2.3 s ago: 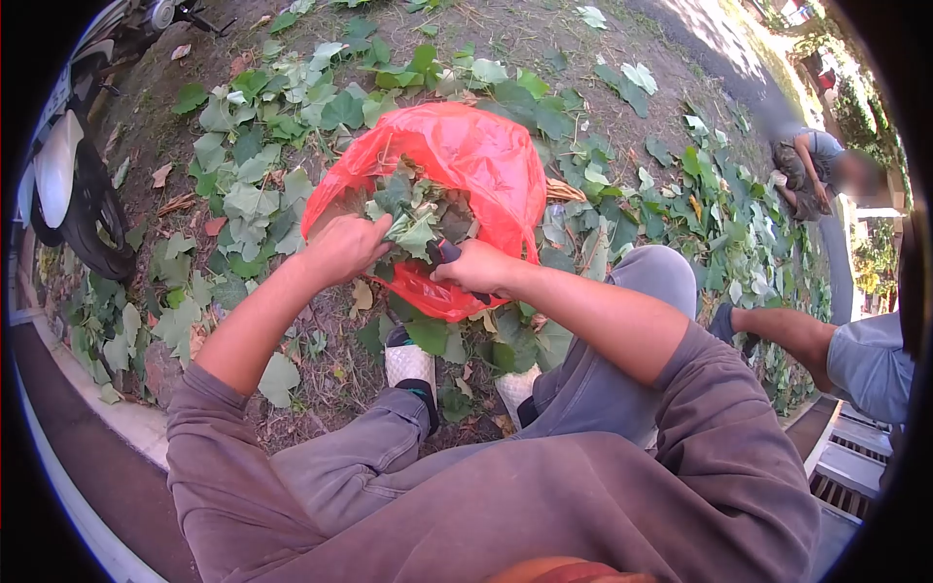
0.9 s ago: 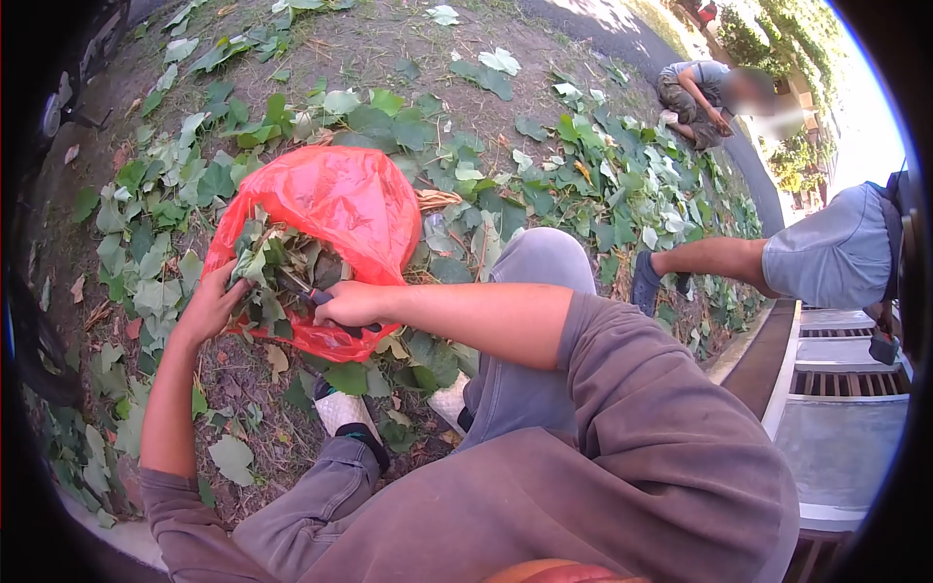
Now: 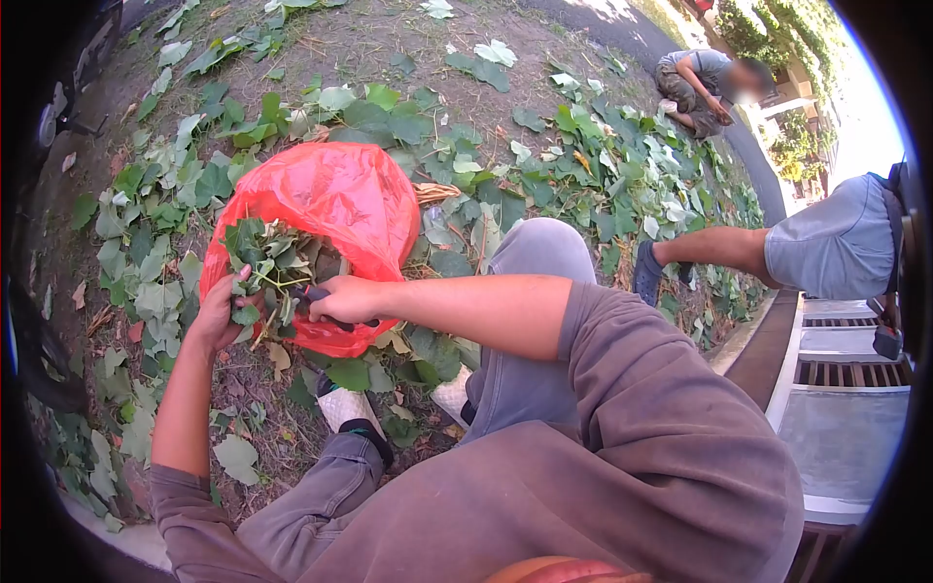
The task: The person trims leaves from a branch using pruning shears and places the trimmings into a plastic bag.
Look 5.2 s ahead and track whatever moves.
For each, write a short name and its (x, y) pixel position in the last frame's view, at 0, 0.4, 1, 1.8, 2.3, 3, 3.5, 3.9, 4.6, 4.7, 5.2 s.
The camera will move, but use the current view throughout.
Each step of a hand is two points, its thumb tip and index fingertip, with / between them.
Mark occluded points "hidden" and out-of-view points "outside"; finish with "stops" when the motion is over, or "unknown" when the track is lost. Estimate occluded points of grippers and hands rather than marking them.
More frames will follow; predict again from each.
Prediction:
black pruning shears: (315, 294) (315, 293) (313, 293) (332, 315) (337, 311) (325, 289) (319, 289) (315, 293) (316, 289) (318, 289) (342, 318)
leafy branch: (265, 270) (265, 269) (267, 269) (274, 277) (279, 270) (277, 276) (275, 271) (268, 264) (275, 266) (279, 268) (283, 280)
left hand: (243, 265)/(244, 292) (235, 260)/(234, 290) (243, 266)/(239, 298) (272, 288)/(274, 307) (286, 294)/(284, 296) (283, 295)/(280, 297) (264, 275)/(274, 270) (244, 257)/(256, 267) (252, 262)/(266, 283) (261, 269)/(272, 284) (275, 275)/(280, 296)

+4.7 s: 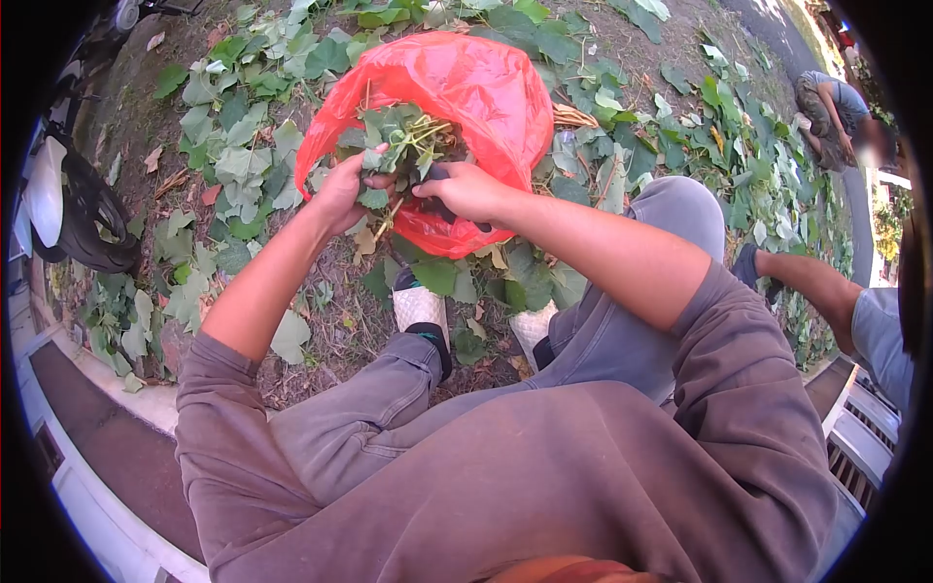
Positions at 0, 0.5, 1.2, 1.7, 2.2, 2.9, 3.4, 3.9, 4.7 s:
black pruning shears: (436, 178) (455, 214) (434, 187) (421, 203) (426, 194) (432, 189) (427, 184) (420, 192) (431, 184)
left hand: (376, 142)/(384, 161) (390, 151)/(389, 175) (359, 150)/(348, 155) (350, 140)/(342, 123) (379, 186)/(389, 171) (389, 185)/(394, 171) (363, 141)/(359, 138) (360, 124)/(365, 121) (384, 153)/(377, 143)
right hand: (414, 190)/(422, 194) (418, 194)/(430, 205) (423, 206)/(441, 215) (408, 220)/(424, 232) (412, 205)/(426, 219) (423, 217)/(443, 221) (411, 203)/(422, 214) (405, 213)/(417, 222) (408, 197)/(423, 212)

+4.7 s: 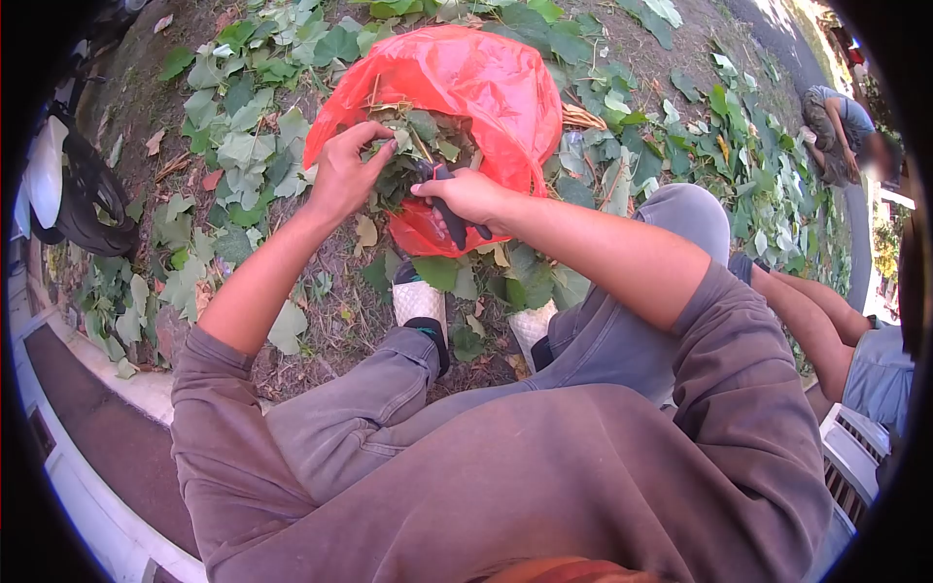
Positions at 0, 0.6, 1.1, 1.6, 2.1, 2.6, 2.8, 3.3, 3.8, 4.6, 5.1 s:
black pruning shears: (439, 178) (435, 168) (429, 183) (430, 174) (439, 164) (437, 165) (431, 175) (432, 166) (437, 160) (407, 167) (431, 153)
leafy branch: (408, 138) (393, 131) (404, 127) (407, 134) (391, 147) (376, 133) (375, 135) (381, 133) (371, 124) (372, 133) (362, 115)
left hand: (393, 144)/(387, 134) (367, 130)/(371, 123) (382, 130)/(381, 117) (392, 154)/(396, 141) (385, 171)/(381, 148) (354, 134)/(359, 126) (368, 138)/(366, 124) (373, 145)/(365, 146) (352, 112)/(343, 115) (359, 131)/(372, 130) (357, 107)/(354, 103)
right hand: (415, 190)/(429, 205) (414, 178)/(428, 196) (409, 198)/(421, 208) (414, 187)/(433, 201) (418, 180)/(438, 195) (421, 179)/(430, 189) (415, 190)/(423, 201) (406, 183)/(422, 188) (420, 171)/(429, 183) (406, 173)/(385, 192) (419, 174)/(438, 177)

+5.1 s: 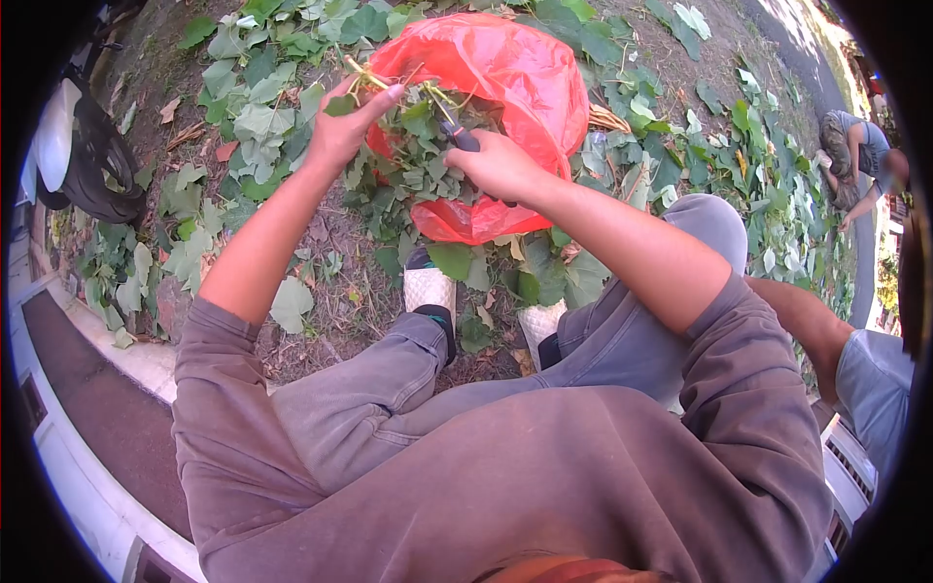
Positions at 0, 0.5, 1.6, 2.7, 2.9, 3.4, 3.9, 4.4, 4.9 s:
leafy branch: (394, 93) (416, 106) (414, 99) (407, 99) (400, 95) (415, 87) (409, 83) (401, 94) (412, 97)
left hand: (390, 84)/(386, 80) (424, 120)/(416, 107) (419, 119)/(417, 105) (423, 108)/(415, 99) (416, 107)/(409, 100) (400, 105)/(405, 87) (401, 102)/(402, 96) (398, 100)/(388, 99) (399, 108)/(401, 101)
right hand: (448, 159)/(465, 163) (450, 171)/(467, 170) (451, 166)/(462, 169) (447, 157)/(462, 170) (450, 143)/(458, 155) (443, 162)/(449, 175) (440, 163)/(446, 178) stops

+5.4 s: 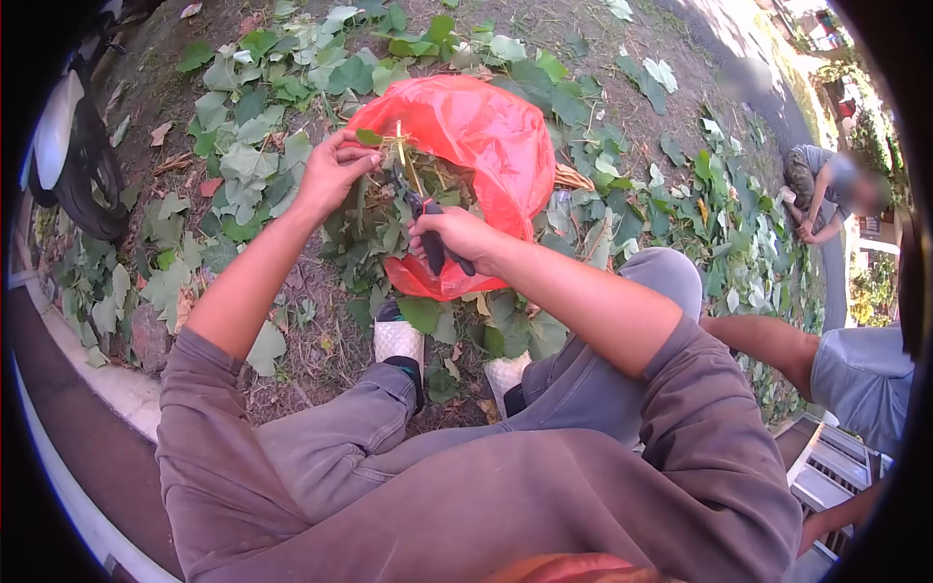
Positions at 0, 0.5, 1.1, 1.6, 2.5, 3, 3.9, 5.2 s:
black pruning shears: (424, 213) (435, 209) (442, 205) (432, 212) (458, 210) (451, 211) (439, 201) (442, 214)
leafy branch: (389, 146) (407, 160) (402, 169) (391, 176) (392, 155) (424, 167) (431, 157) (413, 168)
left hand: (375, 156)/(370, 138) (398, 173)/(387, 163) (387, 173)/(403, 180) (387, 187)/(389, 174) (386, 160)/(382, 142) (387, 180)/(409, 163) (410, 181)/(430, 147) (403, 184)/(406, 169)
right hand: (411, 224)/(411, 233) (415, 225)/(424, 231) (419, 219)/(431, 228) (418, 231)/(430, 235) (436, 214)/(442, 228) (442, 232)/(444, 237) (428, 216)/(449, 229) (422, 227)/(432, 238)

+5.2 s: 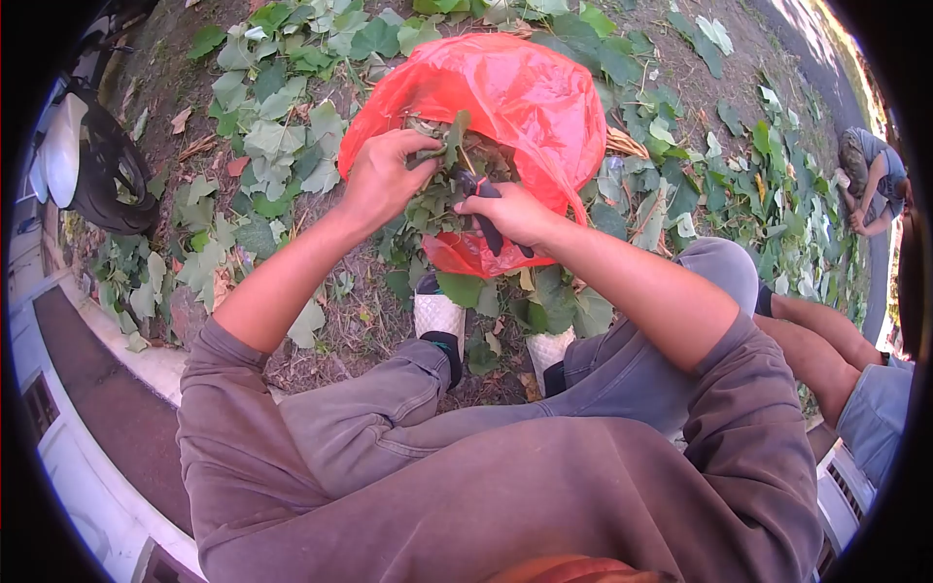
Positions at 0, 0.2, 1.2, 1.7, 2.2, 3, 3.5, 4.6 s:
red plastic bag: (484, 128) (484, 128) (478, 151) (458, 99) (472, 72) (440, 130) (441, 156) (347, 160)
black pruning shears: (480, 191) (481, 186) (557, 204) (680, 71) hidden (770, 106) (738, 175) (841, 128)
left hand: (433, 162)/(436, 144) (430, 159)/(432, 142) (346, 147)/(353, 137) unknown
right hand: (457, 206)/(469, 218) (459, 208)/(477, 220) (548, 227)/(548, 221) (718, 120)/(616, 51) unknown

